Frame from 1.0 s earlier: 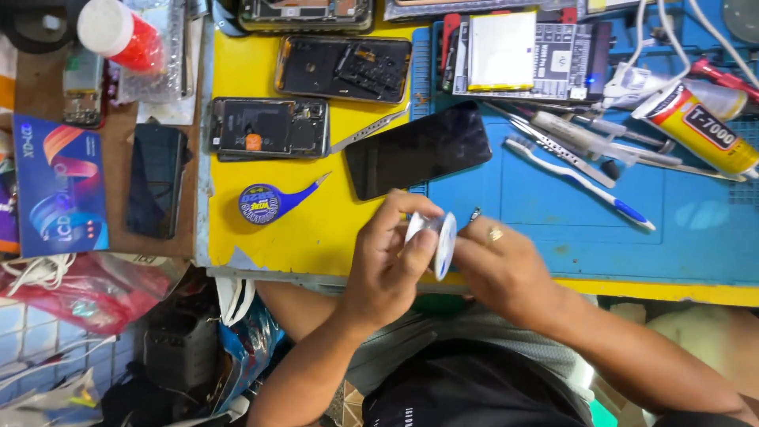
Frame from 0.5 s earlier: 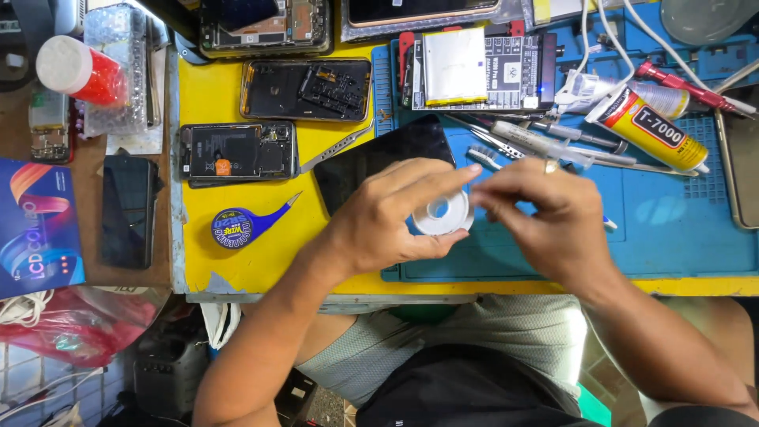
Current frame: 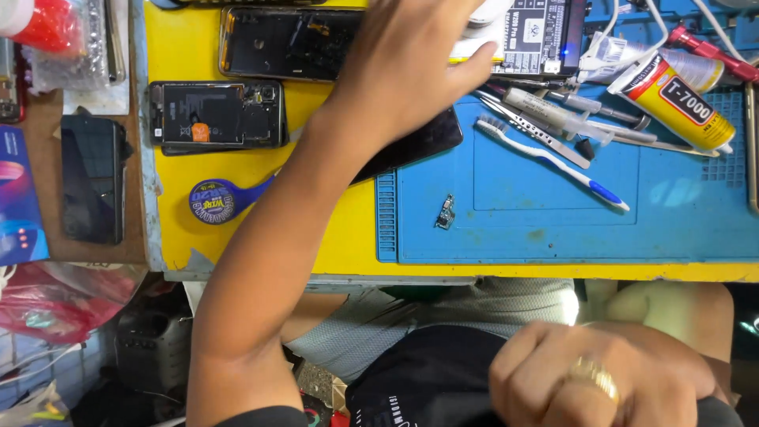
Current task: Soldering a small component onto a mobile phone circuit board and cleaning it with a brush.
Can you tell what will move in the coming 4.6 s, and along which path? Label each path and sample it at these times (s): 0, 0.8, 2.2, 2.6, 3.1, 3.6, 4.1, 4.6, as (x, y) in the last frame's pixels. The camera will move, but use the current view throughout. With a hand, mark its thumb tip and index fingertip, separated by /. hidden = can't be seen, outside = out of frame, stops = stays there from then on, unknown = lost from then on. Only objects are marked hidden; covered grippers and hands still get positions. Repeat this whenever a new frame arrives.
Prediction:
white solder wire spool: (458, 119) outside stops
blue teardrop-shaped wire dispenser with metal tip: (223, 199) (232, 224) (367, 266) (375, 275) (402, 323) (414, 291) (427, 246) (418, 248)
right hand: (659, 426)/outside (603, 243)/(590, 259) (472, 266)/(471, 274) (578, 230)/(554, 271) unknown

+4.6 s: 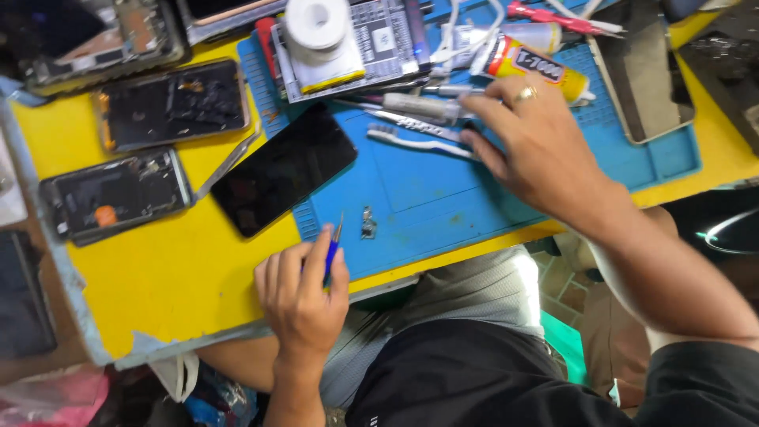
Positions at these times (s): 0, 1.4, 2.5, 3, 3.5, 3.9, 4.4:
blue teardrop-shaped wire dispenser with metal tip: (323, 270) (321, 263) (324, 263) (324, 263) (328, 267) (342, 267) (344, 269)
clear flux syringe with pink needle: (427, 108) (357, 226) (367, 227) (418, 211) (425, 102) (451, 110) (451, 110)
left hand: (338, 249)/(329, 230) (341, 233)/(338, 235) (343, 235)/(338, 234) (348, 238)/(339, 233) (347, 238)/(349, 236) (367, 235)/(361, 240) (369, 240)/(358, 244)
right hand: (468, 135)/(470, 103) (376, 221)/(406, 250) (370, 217)/(406, 248) (436, 205)/(470, 221) (388, 116)/(397, 81) outside outside

